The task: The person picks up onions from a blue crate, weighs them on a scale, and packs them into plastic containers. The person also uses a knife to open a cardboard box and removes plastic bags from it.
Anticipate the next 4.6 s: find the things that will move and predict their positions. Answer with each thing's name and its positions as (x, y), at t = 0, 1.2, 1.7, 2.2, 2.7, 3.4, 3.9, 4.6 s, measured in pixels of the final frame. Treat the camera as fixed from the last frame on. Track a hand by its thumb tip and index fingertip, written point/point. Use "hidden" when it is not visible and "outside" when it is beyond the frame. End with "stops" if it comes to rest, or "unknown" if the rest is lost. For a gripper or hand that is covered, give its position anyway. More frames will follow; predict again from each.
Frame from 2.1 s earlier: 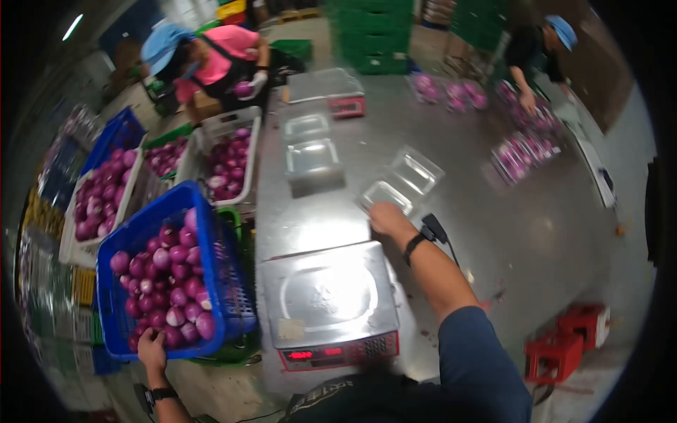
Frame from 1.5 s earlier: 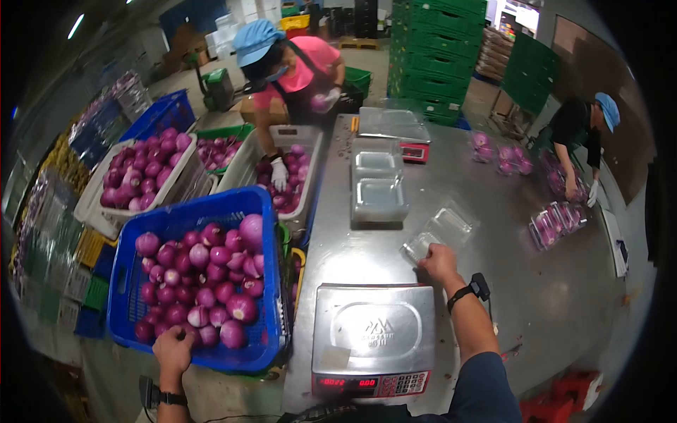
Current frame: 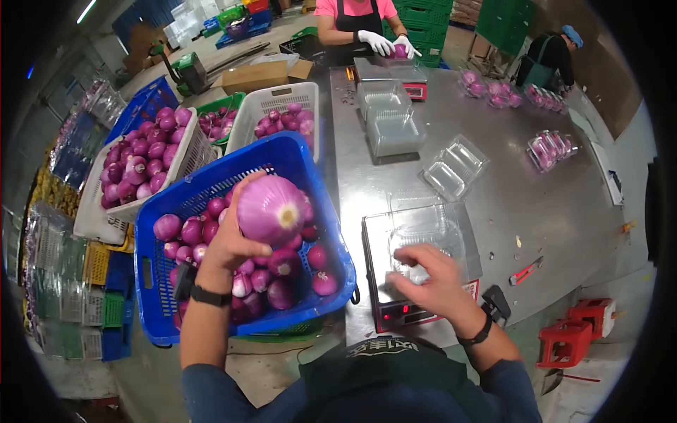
clear plastic clamshell container: (425, 238) (430, 252) (431, 259) (426, 260) (430, 269) (488, 241) (532, 167) (532, 167)
clear plastic clamshell container: (455, 167) (455, 167) (455, 167) (455, 167) (455, 167) (455, 167) (455, 167) (440, 159)
large red onion: (272, 209) (428, 266) (432, 270) (432, 270) (432, 268) (489, 235) (533, 163) (533, 163)
left hand: (273, 256)/(263, 174) (406, 290)/(394, 270) (405, 296)/(391, 283) (395, 308)/(384, 300) (405, 300)/(402, 296) (467, 259)/(456, 248) (249, 297)/(237, 294) (271, 298)/(264, 303)
right hand: (392, 278)/(398, 253) (432, 284)/(448, 243) (487, 258)/(491, 247) (460, 213)/(464, 203) (471, 296)/(471, 264) (518, 236)/(507, 234) (522, 175)/(527, 171) (441, 184)/(444, 182)

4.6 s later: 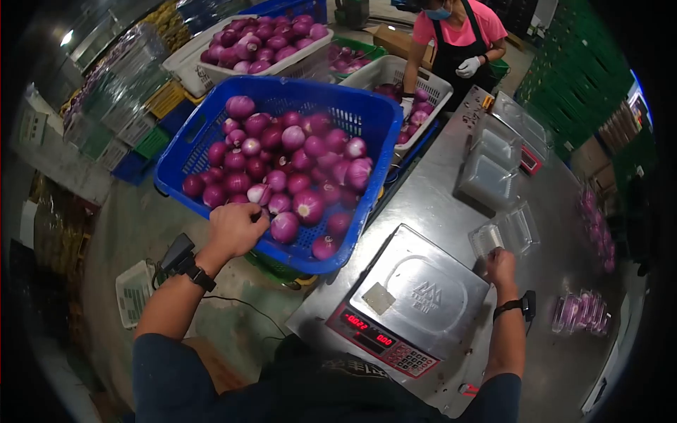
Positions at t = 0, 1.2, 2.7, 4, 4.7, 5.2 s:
clear plastic clamshell container: (505, 235) (445, 270) (428, 313) (422, 322) (474, 347) (555, 319)
large red onion: (308, 206) (318, 199) (419, 319) (416, 318) (473, 340) (558, 315)
left hand: (266, 219)/(258, 219) (311, 216)/(329, 185) (370, 312)/(369, 284) (373, 313)/(371, 305) (433, 341)/(433, 328) (271, 221)/(264, 216)
right hand: (487, 256)/(491, 256) (444, 307)/(440, 296) (406, 329)/(443, 309) (423, 366)/(439, 349) (488, 363)/(492, 354) (543, 328)/(561, 325)

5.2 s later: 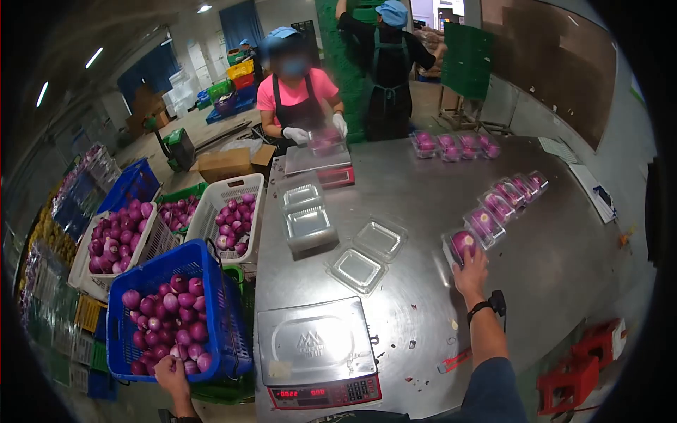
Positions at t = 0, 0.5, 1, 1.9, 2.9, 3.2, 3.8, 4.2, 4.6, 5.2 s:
clear plastic clamshell container: (462, 250) (459, 230) stops
clear plastic clamshell container: (369, 256) (369, 256) (368, 249) (372, 242) (308, 338) stops
large red onion: (462, 244) (459, 227) stops
large red onion: hidden hidden (206, 363) (206, 363) (178, 323) (176, 343) (236, 387) (278, 367) (289, 356) (291, 356)
left hand: (179, 361)/(174, 361) (178, 362)/(177, 364) (177, 362)/(178, 364) (164, 354)/(161, 348) (171, 317)/(187, 313) (154, 327)/(183, 328) (244, 407)/(211, 366) (185, 373)/(188, 371) (124, 339)/(122, 335) (169, 345)/(167, 327)
right hand: (456, 268)/(470, 247) (459, 239)/(466, 225) (348, 281)/(351, 278) (355, 269)/(355, 263) (225, 366)/(225, 342) (185, 372)/(177, 331) (232, 408)/(244, 365) (267, 385)/(280, 348) (284, 367)/(294, 336) (327, 389)/(343, 380)

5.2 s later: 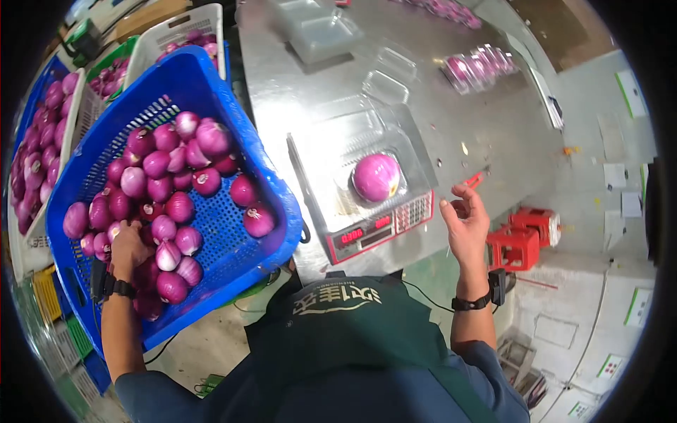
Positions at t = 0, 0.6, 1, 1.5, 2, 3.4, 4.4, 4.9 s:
clear plastic clamshell container: (362, 159) (362, 159) (362, 159) (362, 159) (362, 159) (436, 145) (468, 83) (476, 64)
large red onion: (377, 177) (377, 177) (377, 177) (377, 180) (381, 192) (439, 135) (469, 74) (478, 55)
dark red onion: (143, 235) (177, 250) (426, 219) (451, 170) (411, 165) (470, 141) (484, 86) (488, 67)
left hand: (151, 253)/(138, 227) (209, 288)/(158, 220) (420, 254)/(420, 194) (402, 191)/(391, 162) (400, 206)/(392, 171) (426, 178)/(413, 163) unknown
right hand: (443, 202)/(454, 188) (393, 215)/(392, 183) (438, 247)/(400, 194) (447, 191)/(451, 150) (416, 167)/(421, 135) (475, 143)/(460, 142) unknown

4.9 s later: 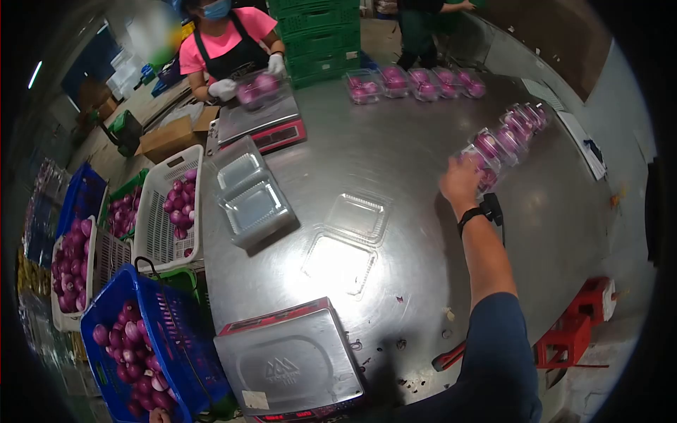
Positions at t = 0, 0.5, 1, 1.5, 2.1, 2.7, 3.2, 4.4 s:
clear plastic clamshell container: (348, 241) (344, 235) (351, 234) (274, 362) (269, 359) stops
dark red onion: hidden hidden hidden hidden (125, 379) (127, 374) (131, 398) (239, 413)
blue plastic crate of onions: (146, 349) (137, 363) (134, 367) (134, 371) (147, 350) stops
left hand: (162, 410)/(162, 409) (165, 411)/(167, 416) (166, 412)/(168, 412) (166, 413)/(168, 413) (133, 393)/(125, 379) (121, 376)/(128, 368) (109, 401)/(116, 390) (163, 407)/(152, 390)
right hand: (449, 175)/(450, 159) (322, 289)/(328, 285) (337, 276)/(342, 273) (284, 418)/(277, 412) outside/(254, 421) (194, 407)/(186, 399) (128, 414)/(121, 373) outside/(235, 391)

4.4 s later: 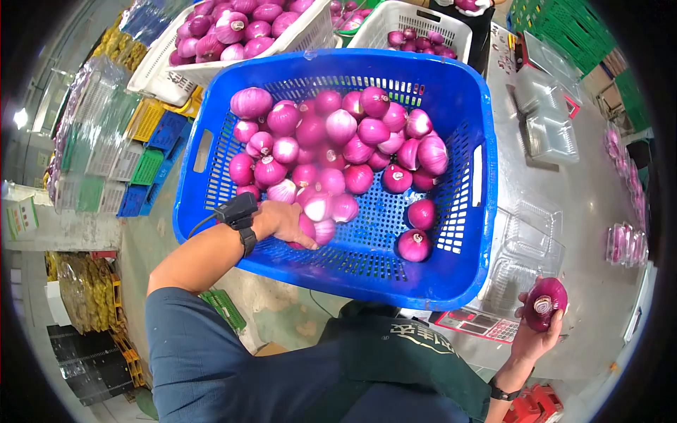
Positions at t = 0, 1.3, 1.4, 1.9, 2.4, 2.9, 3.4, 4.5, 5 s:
clear plastic clamshell container: (521, 259) (521, 259) (521, 259) (521, 259) (532, 276) (520, 286) (547, 296) (610, 241) (612, 236)
dark red onion: (546, 304) (561, 314) (558, 312) (544, 302) (546, 304) (540, 299) (561, 308) (611, 252) (613, 245)
red onion: (299, 229) (529, 327) (529, 316) (521, 306) (524, 307) (522, 296) (551, 305) (616, 237) (617, 230)
left hand: (315, 249)/(290, 214) (521, 345)/(545, 309) (521, 333)/(542, 300) (509, 321)/(524, 288) (501, 332)/(502, 318) (499, 313)/(499, 307) (535, 319)/(537, 306) (464, 262)/(448, 252) (441, 263)/(431, 260)
right hand: (562, 310)/(556, 280) (548, 332)/(578, 299) (545, 331)/(577, 298) (548, 311)/(569, 290) (558, 291)/(579, 267) (537, 332)/(543, 312) (566, 327)/(563, 308) (605, 257)/(611, 245) (607, 256)/(611, 249)

